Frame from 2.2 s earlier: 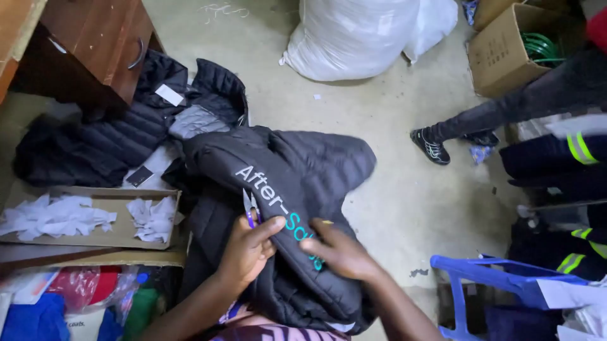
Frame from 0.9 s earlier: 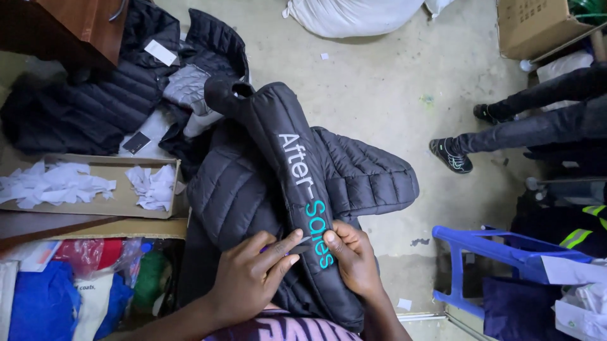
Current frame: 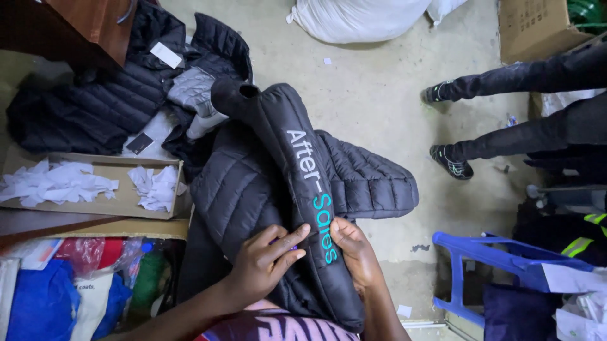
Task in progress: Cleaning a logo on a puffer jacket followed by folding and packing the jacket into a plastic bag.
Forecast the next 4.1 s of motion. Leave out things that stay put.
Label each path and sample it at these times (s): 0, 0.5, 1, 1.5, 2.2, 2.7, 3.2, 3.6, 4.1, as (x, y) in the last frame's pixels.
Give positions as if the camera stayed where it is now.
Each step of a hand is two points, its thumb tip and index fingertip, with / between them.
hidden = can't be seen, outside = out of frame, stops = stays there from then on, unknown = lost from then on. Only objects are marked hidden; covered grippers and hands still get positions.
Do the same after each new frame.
purple thread snips: (292, 247) (281, 239) (286, 226) (291, 215) (299, 252) (302, 251) (300, 248) stops
left hand: (302, 253)/(306, 227) (289, 245)/(296, 217) (312, 246)/(308, 196) (307, 251)/(311, 189) (293, 263)/(304, 236) (295, 261)/(306, 234) (292, 260)/(302, 233) (294, 260)/(304, 233) (289, 258)/(300, 235)
right hand: (329, 224)/(316, 230) (320, 240)/(319, 233) (314, 244)/(312, 244) (313, 239)/(320, 243) (314, 244)/(319, 240) (317, 244)/(319, 241) (318, 239)/(314, 231) (319, 240)/(315, 232) (322, 235)/(316, 235)

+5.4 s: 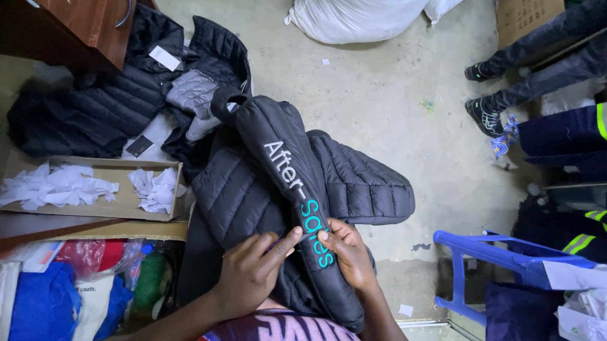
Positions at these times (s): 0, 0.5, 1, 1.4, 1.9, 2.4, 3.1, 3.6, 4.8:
black puffer jacket with After-Sales logo: (292, 201) (292, 201) (292, 200) (292, 199) (292, 200) (294, 197) (294, 198) (293, 199) (282, 192)
purple thread snips: (294, 242) (291, 252) (291, 250) (289, 247) (286, 243) (294, 262) (296, 261) (289, 255) hidden
left hand: (289, 249)/(300, 230) (294, 263)/(302, 235) (295, 263)/(304, 235) (285, 256)/(307, 238) (287, 249)/(302, 232) (294, 272)/(305, 247) (298, 272)/(309, 248) (290, 265)/(305, 245) (295, 251)/(311, 240)
right hand: (318, 233)/(314, 235) (325, 226)/(323, 238) (326, 224)/(327, 241) (323, 223)/(323, 238) (323, 224)/(322, 240) (326, 222)/(324, 237) (326, 222)/(323, 236) (325, 222)/(324, 236) (301, 185)/(300, 197)

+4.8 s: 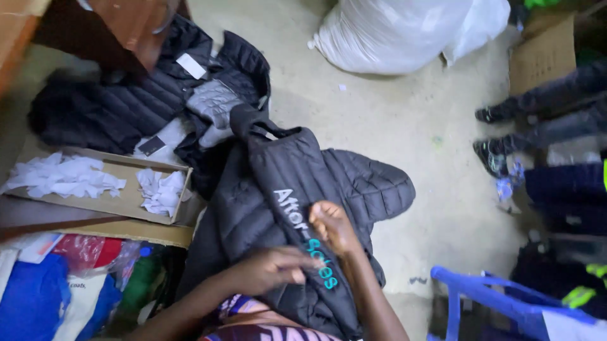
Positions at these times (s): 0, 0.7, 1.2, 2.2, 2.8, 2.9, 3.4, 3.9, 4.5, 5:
left hand: (304, 277)/(321, 267) (290, 235)/(292, 216) (290, 236)/(292, 217) (293, 234)/(296, 220) (295, 229)/(298, 215) (295, 230)/(298, 216) (299, 239)/(302, 224) stops
right hand: (314, 208)/(311, 220) (302, 219)/(298, 221) (308, 217)/(306, 217) stops

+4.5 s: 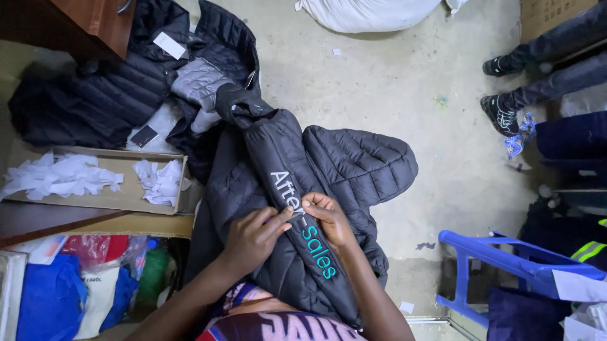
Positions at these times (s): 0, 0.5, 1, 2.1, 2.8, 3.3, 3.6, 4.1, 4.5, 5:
black puffer jacket with After-Sales logo: (297, 199) (296, 199) (294, 200) (295, 200) (296, 200) (287, 200) (283, 209) (298, 204) stops
purple thread snips: (289, 218) (289, 217) (275, 208) (281, 207) (281, 203) (294, 235) (298, 247) (265, 197) (282, 204) (281, 200)
left hand: (290, 225)/(292, 213) (292, 225)/(295, 212) (279, 214)/(279, 195) (284, 209)/(288, 196) (282, 204)/(284, 195) (306, 239)/(309, 206) (306, 252)/(317, 230) (276, 200)/(276, 175) (282, 212)/(283, 190) (281, 210)/(283, 189)
right hand: (304, 202)/(302, 204) (304, 202)/(303, 203) (306, 202)/(306, 208) (304, 202)/(305, 206) (304, 201)/(305, 206) (310, 196)/(308, 200) (285, 199)/(290, 195) (289, 180)/(290, 190) (294, 182)/(294, 192) (295, 182)/(295, 191)

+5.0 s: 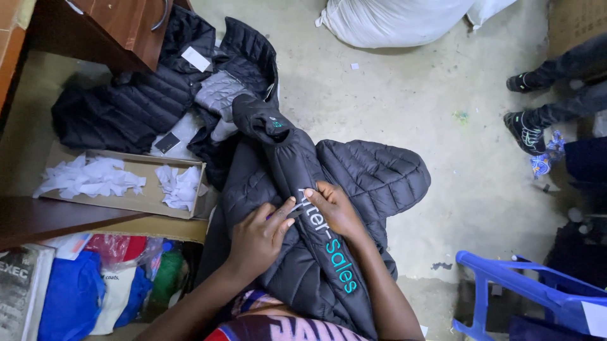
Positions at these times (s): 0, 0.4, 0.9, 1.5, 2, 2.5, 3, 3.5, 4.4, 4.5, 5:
purple thread snips: (292, 210) (292, 210) (292, 214) (293, 212) (295, 212) (293, 210) (293, 208) (293, 208) (252, 214) (290, 219) (271, 194)
left hand: (292, 220)/(295, 200) (292, 220)/(294, 201) (291, 220)/(293, 201) (293, 219)/(295, 201) (295, 219)/(297, 201) (291, 216)/(295, 201) (289, 215)/(292, 199) (290, 215)/(293, 198) (271, 190)/(267, 169) (306, 221)/(309, 198) (277, 202)/(271, 182)

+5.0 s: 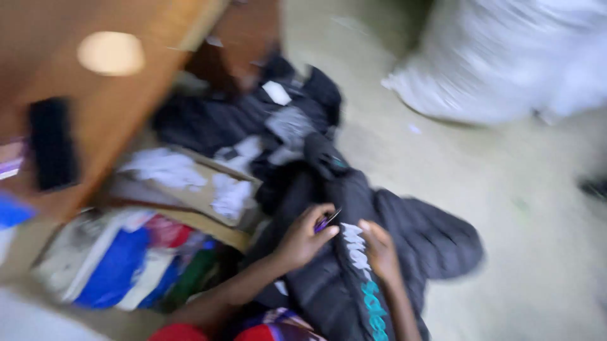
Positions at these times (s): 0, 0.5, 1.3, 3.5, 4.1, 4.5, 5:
black puffer jacket with After-Sales logo: (356, 251) (352, 252) (350, 259) (317, 229) (320, 232) (327, 236) (327, 239)
purple thread snips: (326, 222) (126, 126) hidden (112, 123) (112, 123) (112, 123) hidden
white embroidery backing sheet: hidden hidden hidden (396, 230) (430, 240) (404, 230) (373, 216)
left hand: (335, 229)/(334, 210) (124, 131)/(129, 116) (343, 225)/(342, 229) (332, 277)/(329, 279) (355, 326)/(367, 316) (327, 233)/(329, 234) (347, 229)/(352, 223)
right hand: (362, 224)/(361, 237) (359, 228)/(365, 244) (344, 256)/(344, 264) (355, 291)/(357, 297) (429, 233)/(419, 244) (362, 253)/(376, 273) (367, 234)/(382, 234)

